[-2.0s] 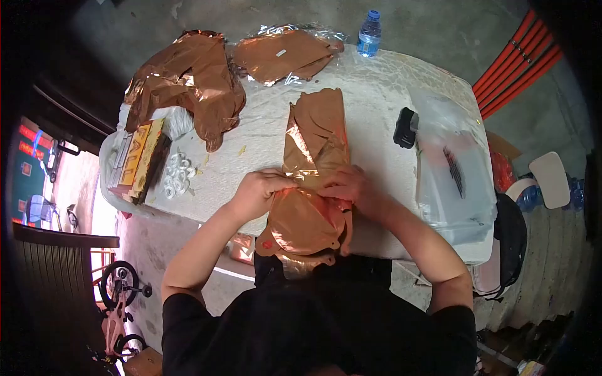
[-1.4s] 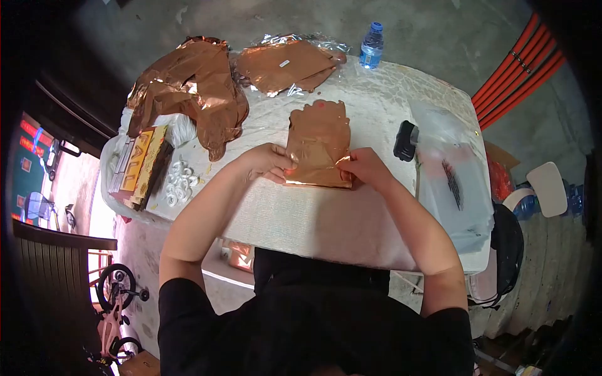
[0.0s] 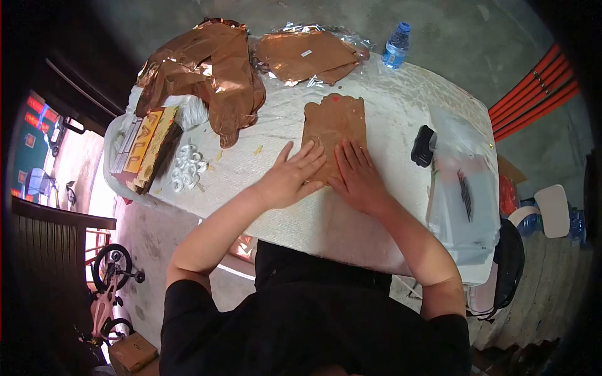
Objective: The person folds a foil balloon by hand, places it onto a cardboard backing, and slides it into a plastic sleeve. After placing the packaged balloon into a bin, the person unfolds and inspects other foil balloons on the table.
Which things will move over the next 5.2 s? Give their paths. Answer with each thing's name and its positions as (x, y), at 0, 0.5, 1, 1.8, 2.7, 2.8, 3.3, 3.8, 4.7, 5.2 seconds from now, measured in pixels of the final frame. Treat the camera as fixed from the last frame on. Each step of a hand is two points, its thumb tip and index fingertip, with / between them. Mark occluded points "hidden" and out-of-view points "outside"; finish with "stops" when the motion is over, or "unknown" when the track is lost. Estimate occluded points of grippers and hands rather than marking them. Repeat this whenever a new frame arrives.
copper foil balloon: (334, 139) (334, 140) (333, 141) (333, 140) (332, 177) (332, 179) (332, 201) stops
left hand: (316, 184)/(324, 155) (316, 152)/(319, 124) (313, 125)/(302, 113) (318, 127)/(313, 128) (306, 156)/(305, 157) (304, 160)/(304, 159) (298, 182)/(303, 176) (303, 203)/(315, 194) (304, 211)/(315, 200) (303, 210)/(318, 199)
right hand: (332, 178)/(340, 147) (332, 178)/(341, 146) (332, 179)/(341, 147) (335, 175)/(344, 143) (352, 163)/(354, 164) (351, 165)/(353, 163) (355, 187)/(357, 182) (356, 187)/(358, 187) (368, 179)/(365, 175) (372, 180)/(367, 173)

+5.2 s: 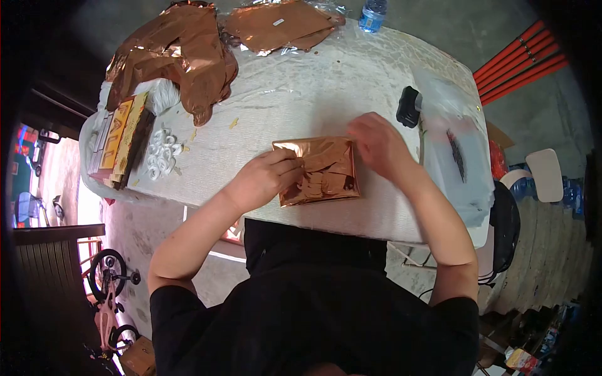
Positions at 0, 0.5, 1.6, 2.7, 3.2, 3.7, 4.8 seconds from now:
left hand: (287, 180)/(302, 167) (286, 181)/(300, 168) (296, 201)/(302, 183) (295, 199)/(302, 181) (263, 160)/(270, 151) (306, 188)/(311, 143) (332, 177)/(341, 137)
right hand: (358, 142)/(352, 135) (317, 171)/(320, 134) (316, 171)/(318, 134) (313, 173)/(317, 136) (312, 174)/(315, 137) (314, 173)/(319, 138) (331, 168)/(324, 148)

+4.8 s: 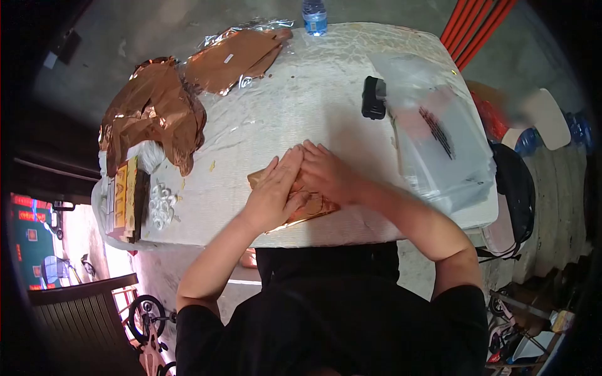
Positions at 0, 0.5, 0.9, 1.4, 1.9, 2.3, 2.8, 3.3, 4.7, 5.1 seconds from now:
right hand: (305, 185)/(294, 167) (336, 167)/(327, 163) (334, 174)/(330, 169) (334, 157)/(322, 151) (332, 160)/(321, 154) (327, 157)/(325, 156) (319, 154)/(325, 153) (318, 158)/(322, 156) (315, 182)/(307, 148) (314, 182)/(306, 147)

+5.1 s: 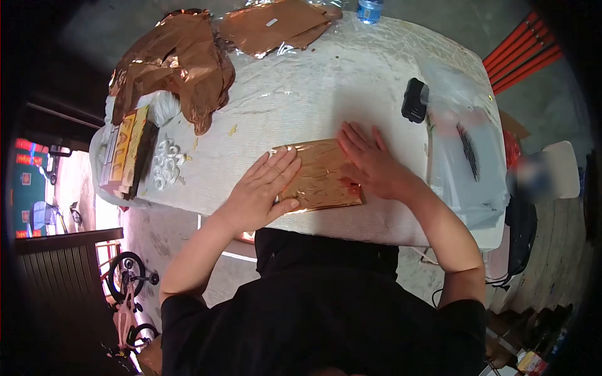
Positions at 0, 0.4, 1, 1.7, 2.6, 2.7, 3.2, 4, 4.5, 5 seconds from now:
copper foil balloon: (318, 176) (310, 177) (313, 185) (303, 188) (321, 127) (319, 128) (318, 128) (319, 130) (318, 131) (353, 98)
cardboard backing card: hidden hidden hidden hidden hidden hidden hidden hidden (138, 140) (198, 132)
left hand: (294, 201)/(298, 158) (293, 201)/(297, 161) (266, 201)/(283, 176) (273, 203)/(276, 192) (226, 149)/(239, 145) (175, 150)/(169, 141) (134, 159)/(131, 162) (155, 117)/(144, 103) (125, 120)/(124, 121) (146, 88)/(140, 83)
right hand: (343, 170)/(343, 132) (318, 181)/(318, 139) (320, 189)/(317, 146) (357, 171)/(334, 156) (337, 138)/(333, 135) (335, 139)/(328, 134) (335, 143)/(328, 136) (337, 146)/(330, 137) (337, 148)/(331, 139) (378, 116)/(366, 105)

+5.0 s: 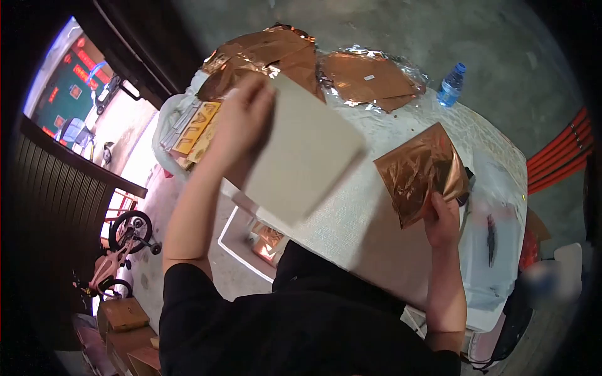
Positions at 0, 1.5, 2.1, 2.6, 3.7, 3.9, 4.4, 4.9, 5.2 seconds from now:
copper foil balloon: (421, 173) (371, 206) (409, 180) (413, 180) (409, 184) (406, 184) (405, 183) (363, 205) (365, 206)
cardboard backing card: (299, 150) (353, 206) stops
white ribbon coil: hidden hidden (335, 176) (370, 206) (370, 206) (370, 206) (370, 206) hidden hidden
left hand: (273, 92)/(265, 82) (278, 172)/(276, 170) (326, 181)/(330, 179) (302, 170)/(305, 160) (269, 155)/(269, 152) (275, 179)/(272, 170) (260, 165)/(271, 151) (317, 191)/(321, 176) (349, 225)/(360, 201)
right hand: (435, 193)/(428, 182) (384, 214)/(383, 216) (424, 192)/(416, 190) (429, 192)/(422, 192) (424, 195)/(419, 192) (422, 195)/(416, 189) (425, 191)/(417, 187) (376, 206)/(380, 214) (375, 207)/(377, 204)

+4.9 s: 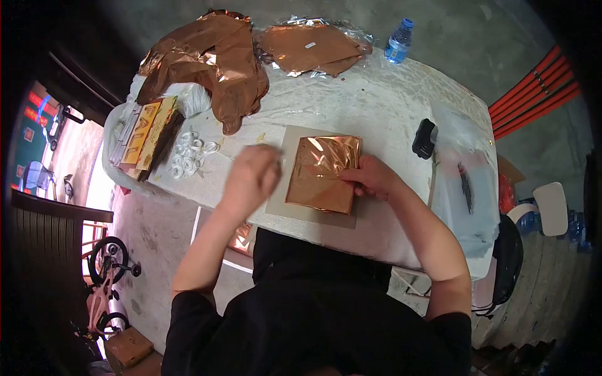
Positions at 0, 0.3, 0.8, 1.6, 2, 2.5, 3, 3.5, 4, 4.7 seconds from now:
copper foil balloon: (324, 174) (326, 174) (326, 175) (341, 178) (376, 184) (371, 186) (372, 167) (369, 167) (369, 194) (369, 170)
cardboard backing card: (313, 177) (313, 177) (313, 177) (333, 179) (372, 184) (371, 187) (372, 182) stops
clear plastic sleeve: hidden hidden hidden hidden hidden hidden (472, 207) (473, 205) (488, 153) (467, 214)
left hand: (272, 169)/(273, 152) (313, 197)/(320, 170) (317, 198)/(322, 165) (321, 213)/(329, 170) (360, 217)/(368, 175) (395, 185)/(408, 173) (443, 194)/(444, 193) (448, 188)/(447, 182) (460, 144)/(451, 146) (448, 219)/(453, 215)
right hand: (337, 172)/(343, 180) (337, 174)/(338, 171) (324, 188)/(332, 147) (379, 172)/(384, 150) (371, 185)/(382, 156) stops

